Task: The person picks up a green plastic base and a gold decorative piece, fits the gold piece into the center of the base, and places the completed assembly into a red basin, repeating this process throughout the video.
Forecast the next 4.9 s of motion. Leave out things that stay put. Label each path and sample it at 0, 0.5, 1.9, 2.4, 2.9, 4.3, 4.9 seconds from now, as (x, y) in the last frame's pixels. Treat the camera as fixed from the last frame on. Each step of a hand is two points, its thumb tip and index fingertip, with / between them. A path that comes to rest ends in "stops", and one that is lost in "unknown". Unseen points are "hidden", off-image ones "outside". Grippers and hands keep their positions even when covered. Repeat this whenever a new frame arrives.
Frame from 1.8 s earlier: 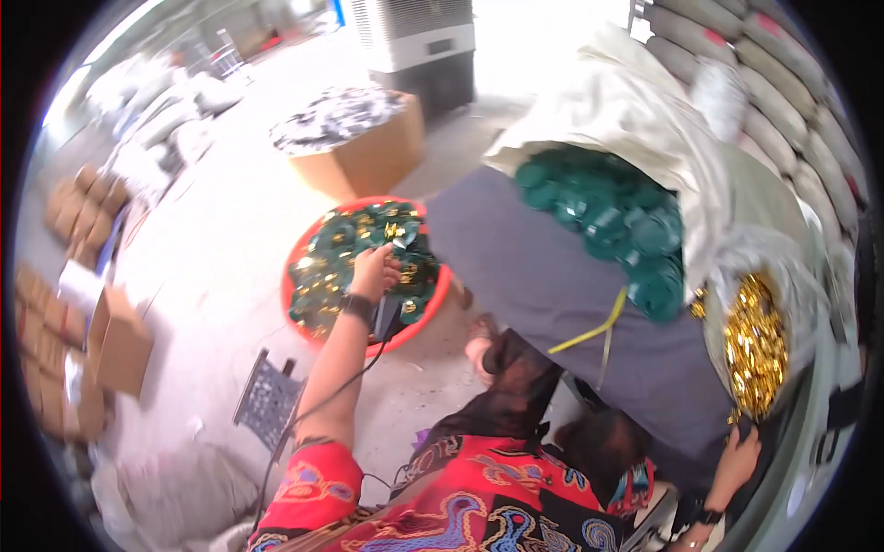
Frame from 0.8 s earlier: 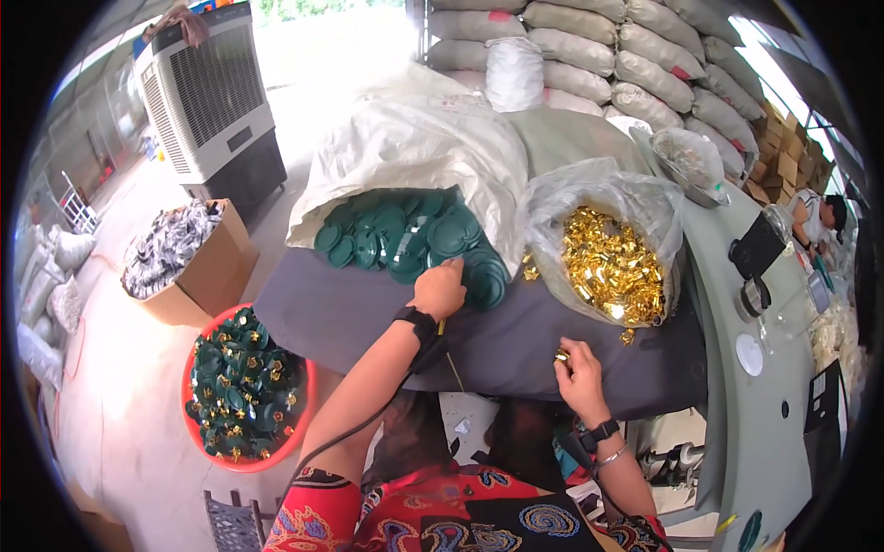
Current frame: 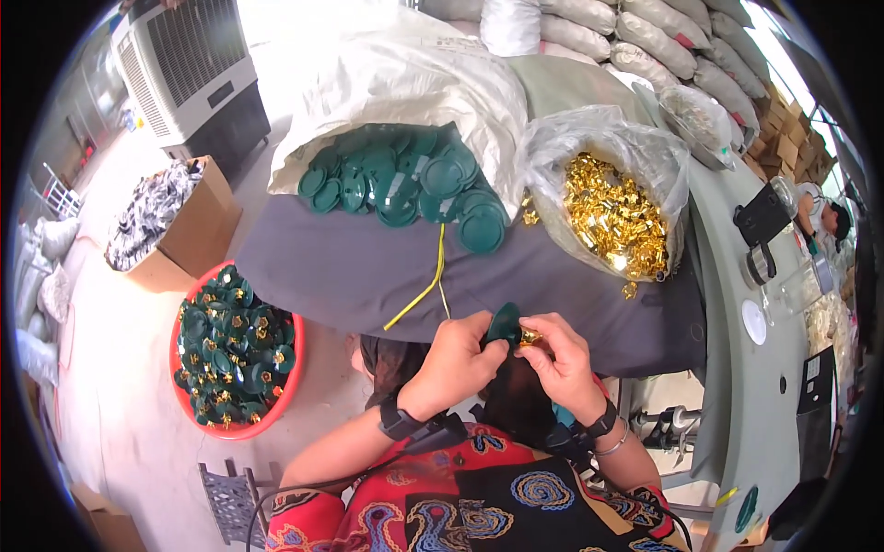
green plastic base: (504, 327) (499, 334) (318, 365) (288, 503) outside hidden hidden
gold decorative piece: (528, 335) (519, 343) (324, 380) hidden hidden hidden hidden
gold decorative piece: (630, 290) (630, 290) (568, 290) (548, 295) (552, 294) (542, 300) (541, 301)
left hand: (501, 343)/(500, 341) (495, 351)/(492, 347) (311, 383)/(319, 375) outside outside (322, 189)/(312, 176) (373, 170)/(347, 164)
right hand: (522, 346)/(525, 320) (510, 368)/(511, 334) (565, 292)/(572, 279) (546, 297)/(549, 284) (548, 298)/(551, 284) (539, 306)/(546, 289) (538, 308)/(544, 292)

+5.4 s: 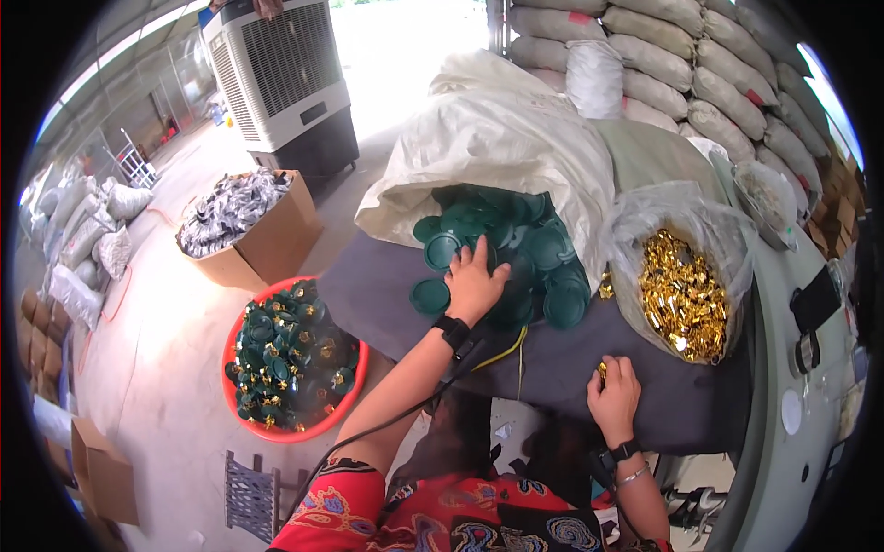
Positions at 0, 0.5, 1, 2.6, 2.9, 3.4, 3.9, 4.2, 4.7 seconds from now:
gold decorative piece: (602, 368) (602, 366) (572, 397) (300, 339) hidden hidden hidden hidden hidden
green plastic base: (430, 295) (435, 294) (504, 358) (292, 331) hidden hidden hidden hidden hidden
green plastic base: hidden (452, 293) (452, 293) (452, 293) (452, 293) (452, 293) (459, 290) (436, 296) (486, 361)
left hand: (505, 269)/(480, 238) (438, 308)/(428, 289) (502, 374)/(500, 379) (301, 316)/(302, 316) (379, 329)/(381, 321) (433, 331)/(432, 322) (461, 313)/(453, 293) (437, 302)/(432, 303) (479, 361)/(488, 365)
right hand: (598, 374)/(607, 359) (600, 374)/(607, 358) (567, 409)/(567, 389) (608, 388)/(605, 381) (635, 368)/(644, 357) (648, 321)/(658, 314) (663, 330)/(666, 314) (607, 371)/(616, 365) (610, 367)/(614, 340)

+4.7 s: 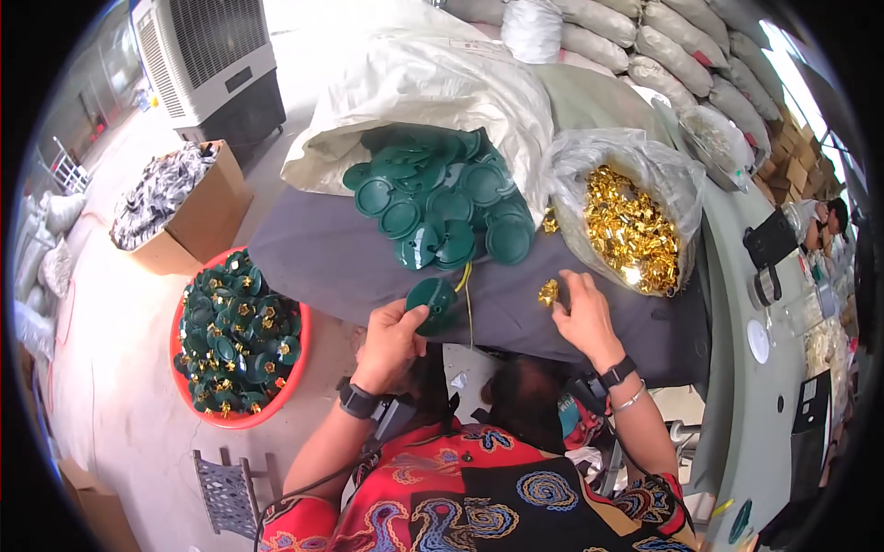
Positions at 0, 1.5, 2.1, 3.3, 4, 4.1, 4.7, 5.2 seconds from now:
green plastic base: (432, 304) (473, 335) (476, 335) hidden hidden hidden hidden hidden
gold decorative piece: (548, 293) (494, 346) (484, 347) hidden hidden hidden hidden hidden
green plastic base: (417, 246) (417, 246) (417, 246) (417, 246) (414, 246) (451, 298) (487, 341) (355, 295)
gold decorative piece: hidden hidden hidden (566, 299) (546, 307) (521, 324) (505, 343) (372, 299)
left hand: (425, 305)/(435, 309) (475, 352)/(464, 357) (473, 359)/(467, 358) (288, 286)/(283, 270) (403, 272)/(407, 271) (442, 314)/(446, 317) (489, 363)/(491, 348) (356, 318)/(359, 318)
right hand: (563, 302)/(564, 274) (501, 355)/(495, 327) (487, 344)/(477, 344) (559, 304)/(563, 290) (540, 320)/(542, 298) (519, 336)/(520, 311) (506, 351)/(504, 334) (525, 311)/(529, 303)

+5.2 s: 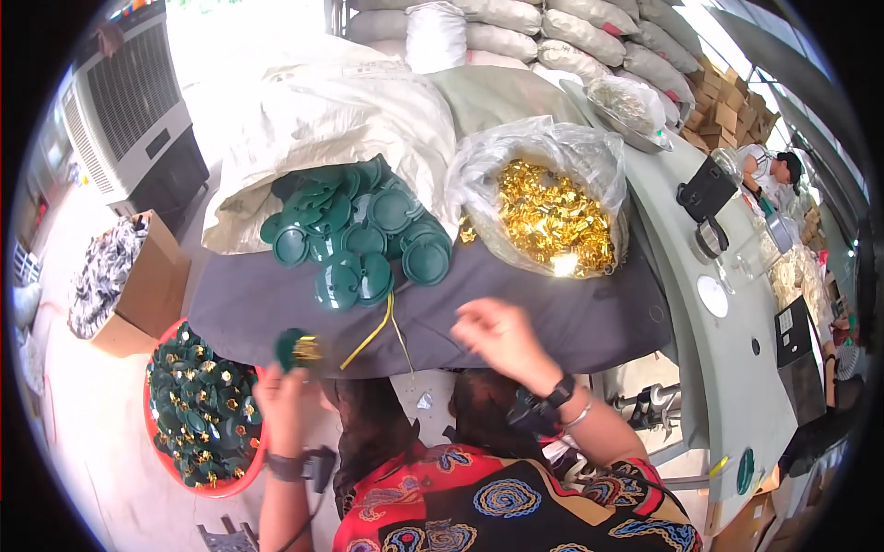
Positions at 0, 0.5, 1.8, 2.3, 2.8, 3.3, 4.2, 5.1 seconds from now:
green plastic base: (337, 286) (337, 286) (406, 360) (391, 368) (189, 354) hidden hidden hidden
gold decorative piece: hidden hidden (425, 365) (411, 369) (190, 354) hidden hidden hidden
green plastic base: hidden hidden (333, 273) (333, 273) (333, 273) (329, 265) (333, 293) (427, 357)
gold decorative piece: hidden hidden hidden hidden hidden hidden (524, 252) (446, 362)
left hand: (298, 370)/(300, 370) (183, 357)/(172, 348) (415, 377)/(415, 361) (396, 387)/(386, 377) (174, 349)/(176, 350) (331, 279)/(316, 257) (337, 302)/(332, 291) (430, 376)/(424, 369)
right hand: (456, 329)/(460, 319) (560, 265)/(559, 252) (433, 373)/(421, 348) (419, 372)/(409, 366) (482, 332)/(474, 327) (509, 301)/(513, 288) (521, 259)/(529, 254) (452, 372)/(443, 348)

